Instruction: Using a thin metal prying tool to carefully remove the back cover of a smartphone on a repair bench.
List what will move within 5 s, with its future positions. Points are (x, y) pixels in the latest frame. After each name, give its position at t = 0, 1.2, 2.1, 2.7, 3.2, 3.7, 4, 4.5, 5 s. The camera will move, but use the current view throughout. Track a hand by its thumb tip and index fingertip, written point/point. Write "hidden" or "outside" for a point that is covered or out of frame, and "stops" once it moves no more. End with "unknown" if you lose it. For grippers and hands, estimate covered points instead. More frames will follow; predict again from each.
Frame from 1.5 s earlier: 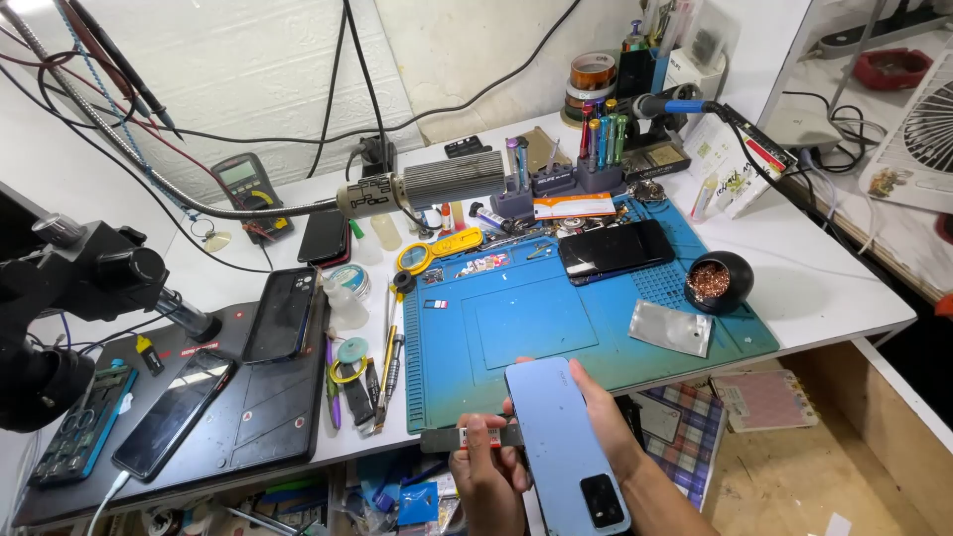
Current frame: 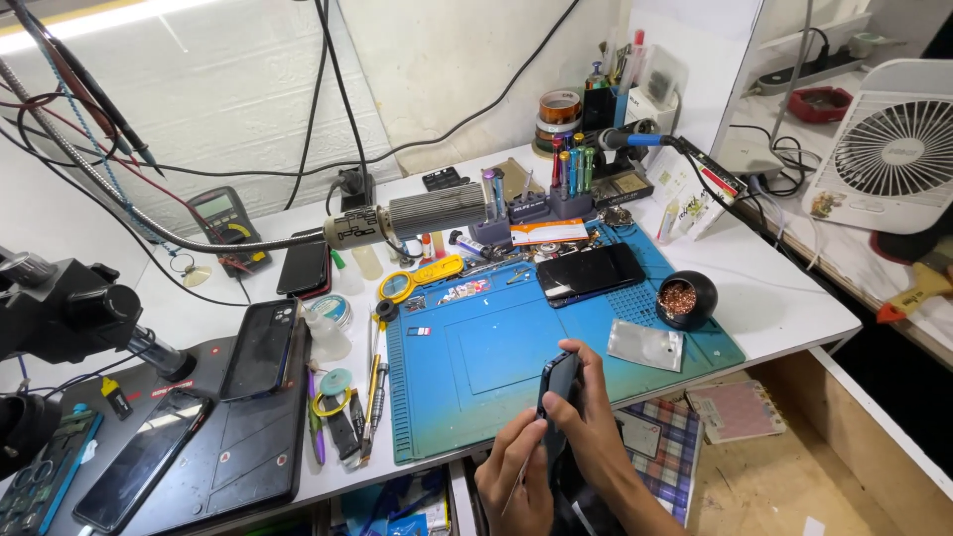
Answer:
light blue smartphone: (557, 409) (493, 351) (474, 339) (470, 333) (458, 327) (448, 326) (448, 326) (465, 340) (485, 346)
thin metal prying tool: (524, 465) (479, 403) (448, 406) (441, 402) (428, 400) (423, 396) (423, 395) (449, 407) (454, 406)
left hand: (537, 444)/(543, 421) (495, 400)/(489, 377) (462, 397)/(458, 372) (455, 393)/(450, 367) (447, 384)/(440, 363) (441, 381)/(436, 362) (441, 383)/(437, 362) (459, 399)/(458, 377) (460, 399)/(459, 379)
right hand: (548, 396)/(558, 348) (487, 364)/(494, 301) (455, 364)/(479, 327) (451, 358)/(474, 320) (438, 350)/(464, 310) (432, 346)/(449, 301) (430, 348)/(448, 302) (463, 364)/(475, 321) (480, 376)/(495, 335)

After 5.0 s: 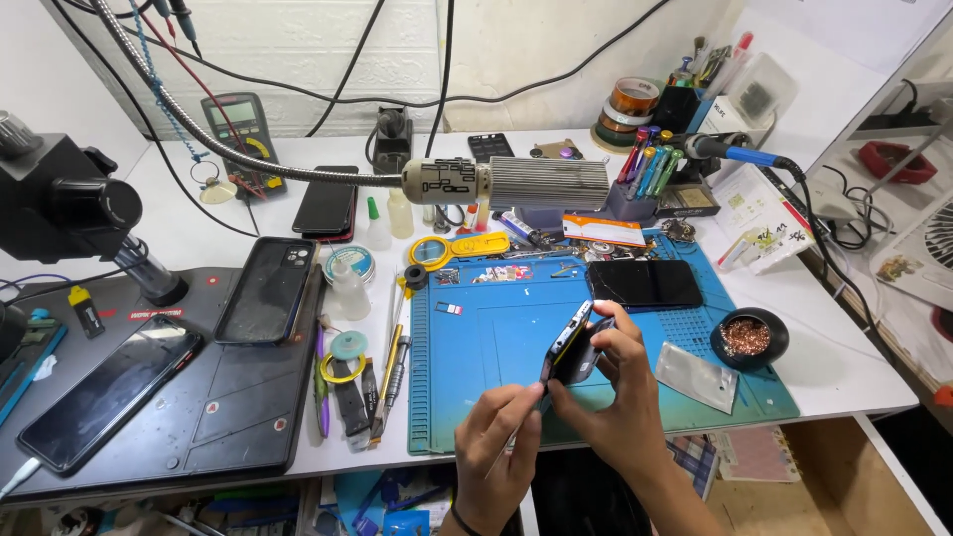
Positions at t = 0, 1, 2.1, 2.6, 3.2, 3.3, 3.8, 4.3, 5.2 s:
light blue smartphone: (570, 353) (571, 356) (578, 360) (564, 357) (568, 362) (566, 361) (571, 365) (600, 362) (595, 360)
thin metal prying tool: (527, 417) (520, 450) (522, 451) (524, 465) (524, 475) (532, 465) (470, 443) (579, 351) (584, 354)
left hand: (534, 410)/(539, 387) (532, 429)/(536, 409) (540, 421)/(544, 400) (534, 442)/(541, 423) (532, 452)/(538, 430) (532, 452)/(537, 433) (468, 432)/(484, 412) (593, 354)/(576, 306) (584, 349)/(579, 331)
right hand: (552, 384)/(592, 345) (556, 382)/(593, 342) (570, 391)/(604, 350) (551, 389)/(585, 343) (546, 385)/(592, 346) (542, 387)/(590, 345) (546, 392)/(593, 351) (561, 400)/(611, 361) (566, 393)/(616, 357)

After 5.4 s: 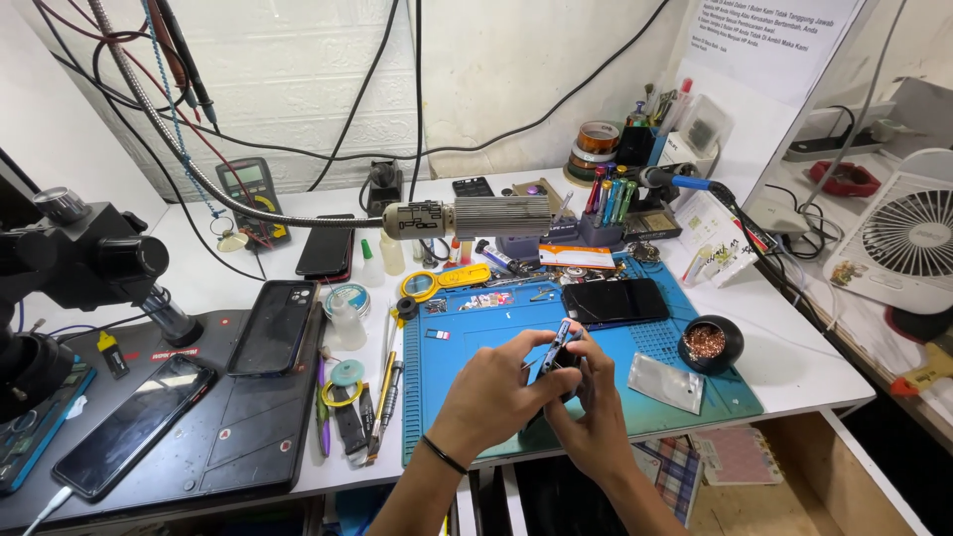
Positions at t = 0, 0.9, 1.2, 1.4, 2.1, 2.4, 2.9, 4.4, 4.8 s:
light blue smartphone: (554, 363) (530, 367) (530, 369) (520, 366) (505, 356) (499, 365) (532, 368) (524, 367) (566, 343)
thin metal prying tool: (521, 363) (449, 439) (418, 391) (391, 389) (439, 400) (431, 405) (416, 415) stops
left hand: (575, 375)/(558, 339) (343, 424)/(538, 404) (467, 410)/(482, 395) (432, 387)/(410, 423) (442, 418)/(440, 364) (513, 433)/(481, 337) (553, 422)/(513, 347) (574, 500)/(514, 468) (500, 405)/(498, 364)
right hand: (548, 392)/(566, 348) (525, 387)/(538, 340) (525, 392)/(538, 342) (512, 390)/(529, 340) (492, 375)/(508, 331) (503, 395)/(504, 342) (553, 393)/(525, 347) (504, 374)/(506, 336) (553, 357)/(550, 323)

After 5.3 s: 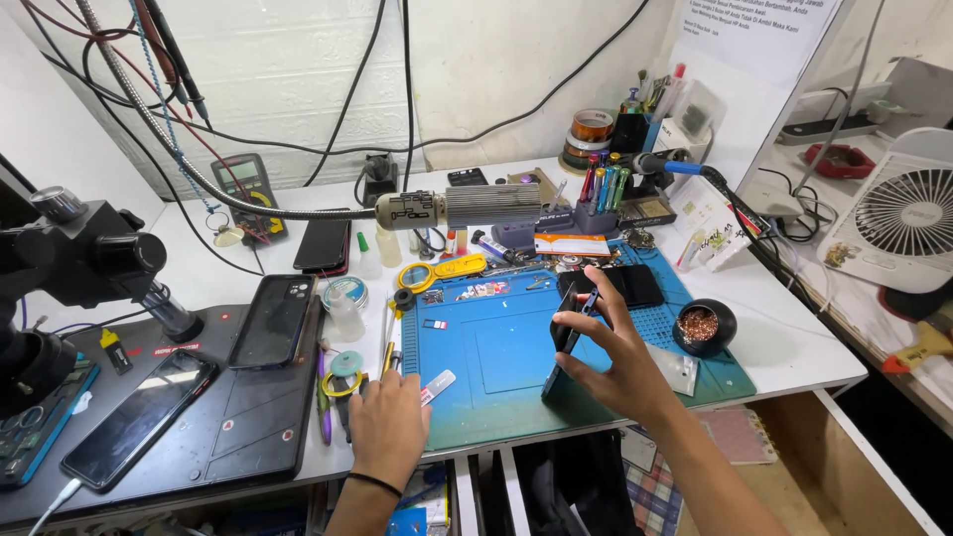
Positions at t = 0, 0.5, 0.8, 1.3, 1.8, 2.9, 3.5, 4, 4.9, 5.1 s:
light blue smartphone: (567, 338) (543, 337) (539, 342) (550, 352) (541, 344) (547, 343) (542, 349) (547, 347) (555, 349) (555, 350)
thin metal prying tool: (429, 393) (427, 380) (423, 404) (497, 413) (517, 384) (527, 381) (506, 414) (524, 394) (513, 396) hidden
left hand: (427, 409)/(414, 397) (429, 385)/(424, 390) (403, 405)/(443, 389) (508, 426)/(511, 420) (519, 396)/(520, 398) (530, 398)/(528, 401) (508, 435)/(507, 420) (525, 417)/(520, 430) (535, 415)/(532, 391) (533, 415)/(530, 390)
right hand: (557, 361)/(553, 324) (534, 360)/(529, 323) (535, 358)/(523, 329) (552, 370)/(539, 342) (541, 366)/(525, 339) (544, 367)/(530, 340) (547, 367)/(533, 341) (547, 369)/(532, 344) stops

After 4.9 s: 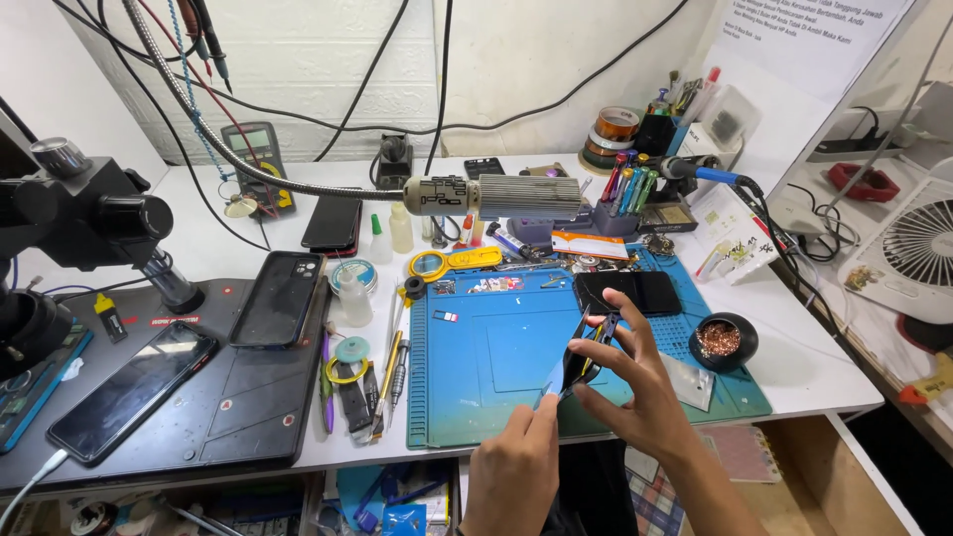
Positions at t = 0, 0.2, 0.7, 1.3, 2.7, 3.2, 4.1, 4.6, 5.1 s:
light blue smartphone: (585, 354) (584, 355) (591, 357) (585, 362) (585, 370) (605, 367) (605, 389) (602, 377) (604, 370)
left hand: (554, 421)/(552, 395) (552, 420)/(550, 393) (561, 427)/(560, 396) (563, 426)/(562, 394) (525, 432)/(528, 403) (580, 384)/(572, 396) (570, 404)/(566, 419) (567, 387)/(562, 407) (571, 378)/(564, 400)
right hand: (574, 388)/(568, 350) (574, 381)/(568, 351) (584, 382)/(575, 353) (586, 380)/(577, 351) (586, 382)/(575, 350) (604, 390)/(597, 359) (616, 422)/(641, 375) (606, 408)/(624, 344) (606, 404)/(588, 351)

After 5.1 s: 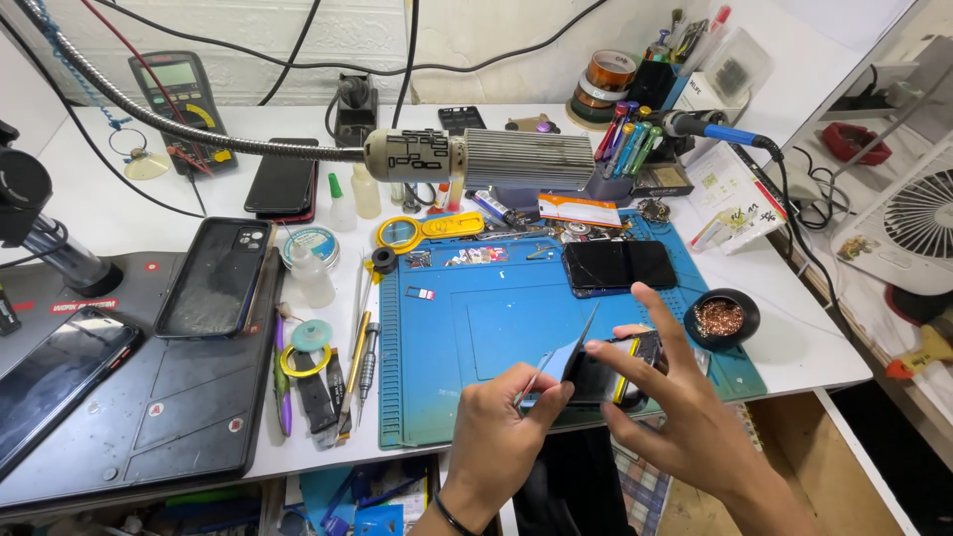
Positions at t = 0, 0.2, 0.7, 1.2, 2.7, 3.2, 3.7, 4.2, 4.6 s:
light blue smartphone: (608, 372) (600, 370) (592, 374) (590, 370) (609, 386) (604, 425) (598, 424) stops
thin metal prying tool: (524, 395) (527, 399) (532, 408) (537, 405) (436, 402) stops
left hand: (570, 384)/(559, 406) (573, 391)/(547, 401) (519, 442)/(527, 418) (534, 430)/(534, 420) (589, 385)/(586, 364) (561, 384)/(552, 428) (548, 389)/(544, 435) stops
right hand: (607, 409)/(590, 351) (603, 402)/(570, 348) (596, 404)/(566, 349) (594, 401)/(563, 343) (601, 418)/(579, 364) (598, 465)/(621, 414) (591, 474)/(612, 425) (590, 472)/(612, 420) (594, 466)/(614, 414)

